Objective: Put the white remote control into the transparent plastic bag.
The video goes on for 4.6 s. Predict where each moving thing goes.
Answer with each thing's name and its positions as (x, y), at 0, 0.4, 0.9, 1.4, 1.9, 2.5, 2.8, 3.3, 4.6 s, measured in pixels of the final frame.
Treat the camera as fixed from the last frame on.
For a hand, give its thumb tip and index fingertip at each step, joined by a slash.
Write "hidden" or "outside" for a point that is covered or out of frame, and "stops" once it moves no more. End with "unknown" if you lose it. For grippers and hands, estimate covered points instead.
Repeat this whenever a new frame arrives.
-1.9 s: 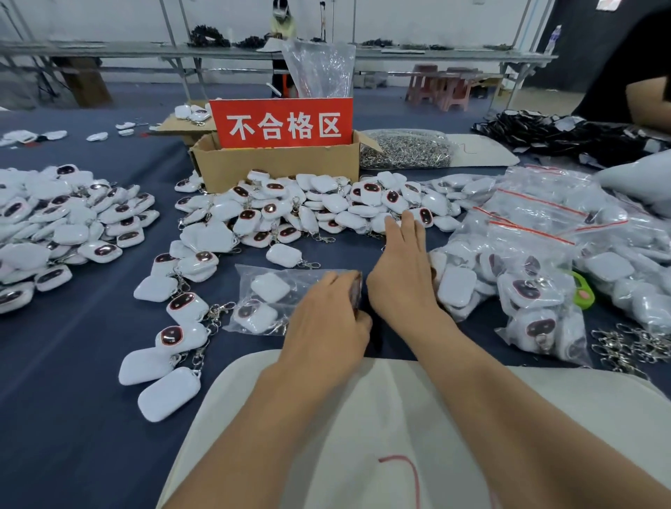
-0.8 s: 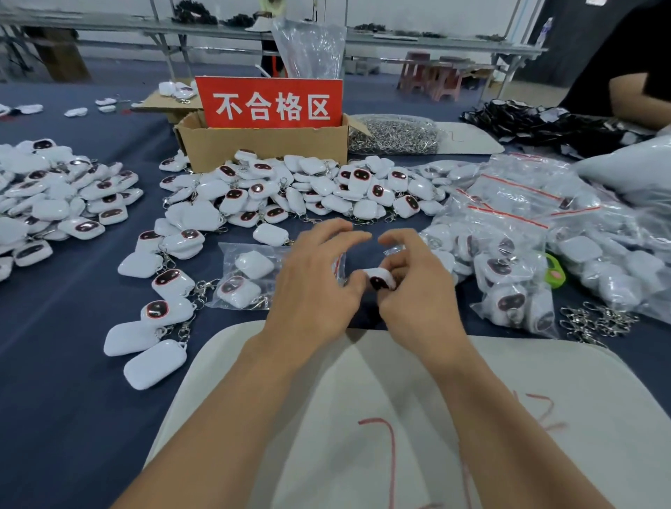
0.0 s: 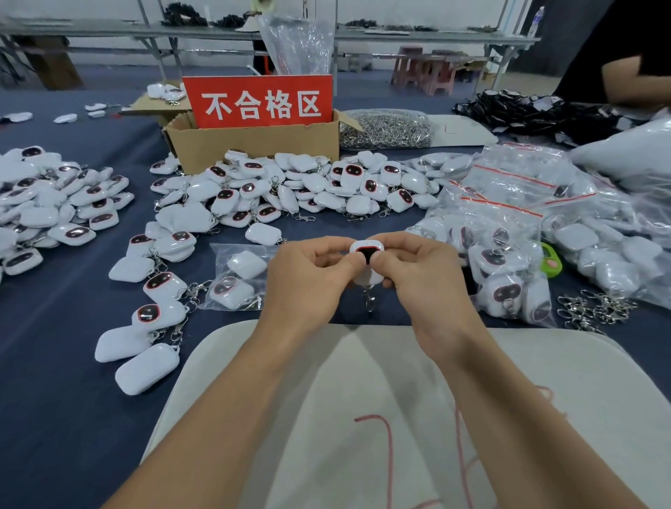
transparent zip plastic bag: (241, 277) (241, 277) (241, 277) (241, 277) (241, 277) (260, 274) (263, 273) (271, 270) (272, 266)
white keychain remote control: (367, 261) (361, 250) (363, 249) (371, 252) (367, 249) (380, 242) (388, 244) (364, 260) hidden
left hand: (361, 255)/(371, 245) (355, 239)/(361, 236) (358, 245)/(362, 240) (361, 257)/(364, 238) (368, 256)/(372, 254) (337, 265)/(319, 220) (327, 264)/(327, 227) (344, 269)/(339, 211) (332, 254)/(338, 209)
right hand: (374, 262)/(363, 248) (363, 266)/(355, 246) (366, 258)/(360, 248) (381, 253)/(372, 245) (387, 228)/(366, 242) (386, 237)/(388, 251) (390, 245)/(402, 250) (377, 268)/(377, 249) (382, 263)/(348, 237)

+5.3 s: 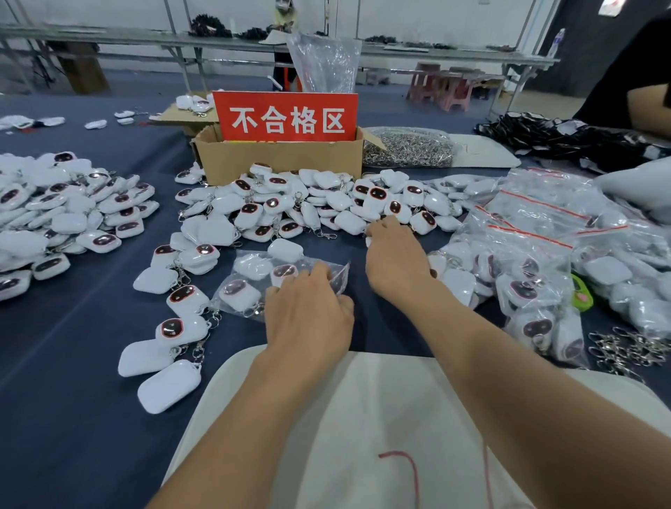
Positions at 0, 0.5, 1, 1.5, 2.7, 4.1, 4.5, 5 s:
transparent zip plastic bag: (278, 283) (280, 287) (274, 293) (274, 293) (274, 293) (274, 293) (279, 288) (293, 290)
white keychain remote control: (374, 228) (377, 304) (391, 286) (399, 294) (398, 284) (394, 287) (415, 271) (394, 284)
left hand: (337, 287)/(327, 276) (347, 298)/(342, 289) (384, 290)/(398, 264) (392, 287)/(411, 272) (393, 280)/(409, 273) (400, 285)/(400, 285) (358, 291)/(340, 276) (346, 283)/(342, 295)
right hand: (378, 256)/(372, 233) (385, 306)/(368, 298) (399, 292)/(390, 271) (403, 284)/(392, 281) (398, 291)/(392, 281) (397, 288)/(397, 278) (427, 278)/(423, 277) (407, 288)/(408, 282)

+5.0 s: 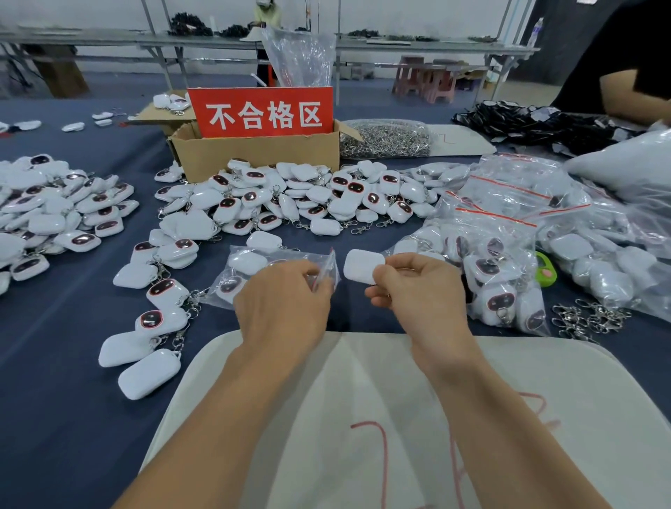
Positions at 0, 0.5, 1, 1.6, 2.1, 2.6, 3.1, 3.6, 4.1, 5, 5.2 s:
transparent zip plastic bag: (267, 275) (265, 274) (258, 279) (299, 286) (270, 281) (235, 274) (229, 280) stops
white keychain remote control: (365, 267) (339, 279) (324, 281) (307, 282) hidden hidden hidden hidden hidden hidden hidden
white keychain remote control: (326, 227) (326, 227) (326, 227) (326, 227) (326, 227) (325, 234) (354, 270) (357, 272) (351, 267) (359, 260) (362, 256)
left hand: (322, 268)/(319, 281) (305, 272)/(307, 259) (344, 264)/(358, 242) (251, 247)/(262, 220) (314, 279)/(327, 264) (289, 283)/(309, 278) (340, 265)/(349, 251) (345, 267)/(360, 258) (347, 257)/(360, 254) (351, 263)/(361, 250) (353, 276)/(361, 229)
right hand: (380, 270)/(380, 265) (357, 282)/(354, 291) (356, 284)/(333, 279) (359, 307)/(326, 284) (363, 239)/(343, 228) (338, 245)/(328, 234) (364, 268)/(351, 262) (361, 274)/(345, 263) (344, 283)/(339, 262) (362, 265)/(362, 250) (367, 256)/(362, 247)

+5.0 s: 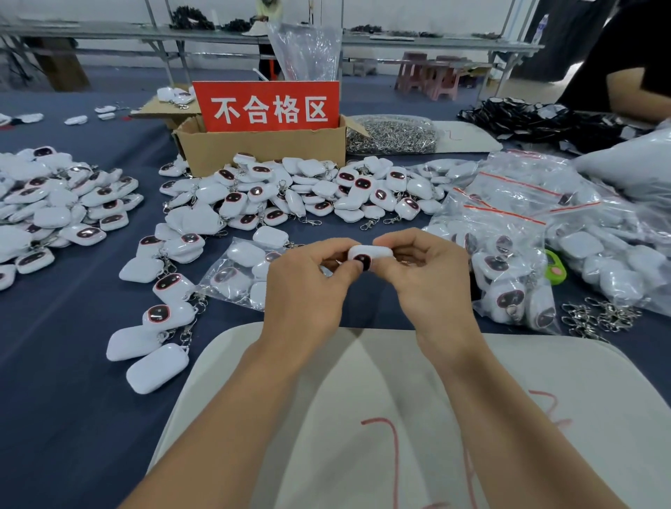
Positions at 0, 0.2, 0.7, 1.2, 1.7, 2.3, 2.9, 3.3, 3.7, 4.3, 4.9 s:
transparent zip plastic bag: (239, 274) (239, 274) (239, 274) (262, 272) (286, 278) (298, 277) (310, 287) (309, 284) (311, 288) (300, 282) (300, 282)
white keychain remote control: (369, 256) (371, 251) (360, 255) (372, 262) (382, 266) (353, 278) (337, 282) stops
white keychain remote control: hidden hidden hidden hidden hidden hidden hidden hidden (348, 232) (385, 267) (372, 257)
left hand: (360, 258)/(372, 245) (362, 272)/(371, 225) (349, 251)/(365, 247) (337, 274)/(325, 289) (342, 264)/(359, 225) (330, 248)/(347, 216) (272, 253)/(290, 239) (257, 270)/(278, 237) (264, 266)/(285, 239) (346, 266)/(359, 242) (362, 264)/(372, 239)
right hand: (372, 261)/(373, 246) (377, 252)/(371, 243) (374, 256)/(365, 253) (382, 249)/(386, 258) (394, 253)/(391, 251) (368, 275)/(346, 268) (359, 245)/(345, 224) (350, 225)/(343, 197) (358, 235)/(344, 232) (381, 275)/(382, 264) (370, 272)/(360, 249)

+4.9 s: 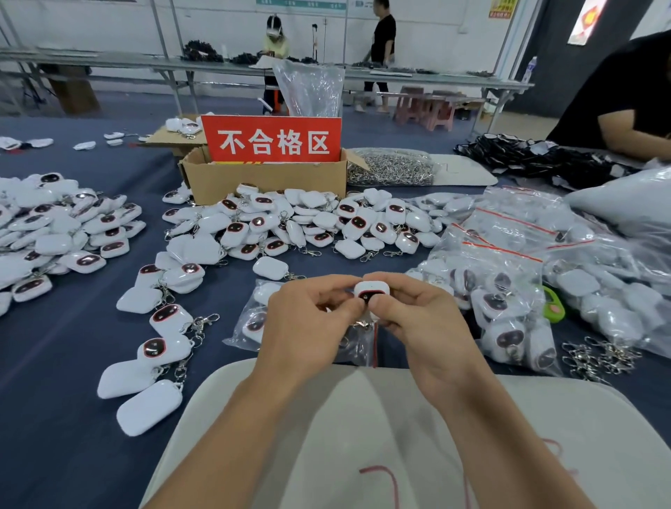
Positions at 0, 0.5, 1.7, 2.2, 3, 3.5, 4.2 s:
white keychain remote control: (371, 294) (383, 294) (377, 299) (366, 300) (371, 292) (361, 284) (376, 313)
left hand: (361, 301)/(371, 277) (250, 262)/(253, 237) (357, 291)/(371, 275) (341, 288)/(359, 275) (348, 300)/(359, 286) (364, 282)/(371, 276) (363, 310)/(341, 342)
right hand: (369, 308)/(359, 286) (388, 286)/(382, 282) (367, 306)/(362, 295) (356, 320)/(348, 295) (373, 293)/(370, 281) (380, 282)/(371, 292) (386, 305)/(390, 325)

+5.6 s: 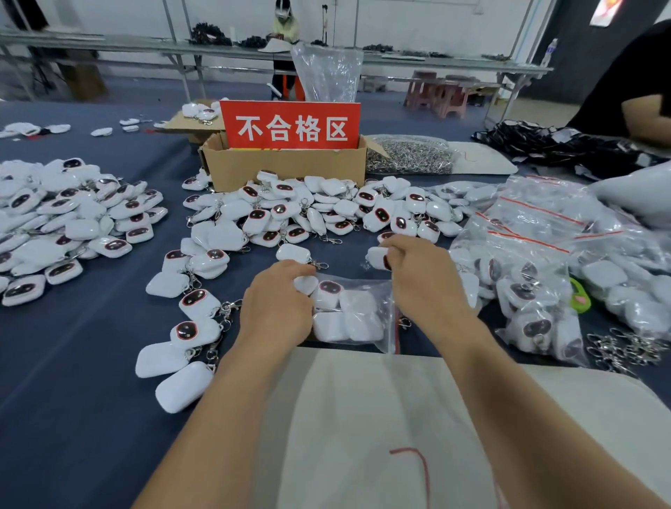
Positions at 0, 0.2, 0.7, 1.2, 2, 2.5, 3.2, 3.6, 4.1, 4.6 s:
transparent zip plastic bag: (341, 312) (341, 311) (323, 313) (323, 313) (323, 313) (323, 313) (323, 313) (323, 313) (328, 308) (339, 312)
white keychain remote control: (380, 257) (425, 276) (423, 285) (409, 293) (408, 284) (405, 284) (424, 287) (420, 283) hidden hidden
left hand: (291, 294)/(315, 267) (274, 293)/(301, 254) (380, 280)/(389, 255) (396, 285)/(405, 273) (402, 275)/(412, 264) (393, 279)/(392, 259) (418, 299)/(428, 256) (385, 266)/(391, 273) (397, 290)/(410, 249) (272, 263)/(284, 232)
right hand: (398, 250)/(381, 243) (448, 277)/(424, 272) (417, 288)/(418, 269) (407, 284)/(396, 276) (398, 286)/(396, 278) (398, 286)/(387, 276) (430, 268)/(422, 265) (427, 280)/(427, 290) (395, 294)/(383, 311) (432, 279)/(411, 264)

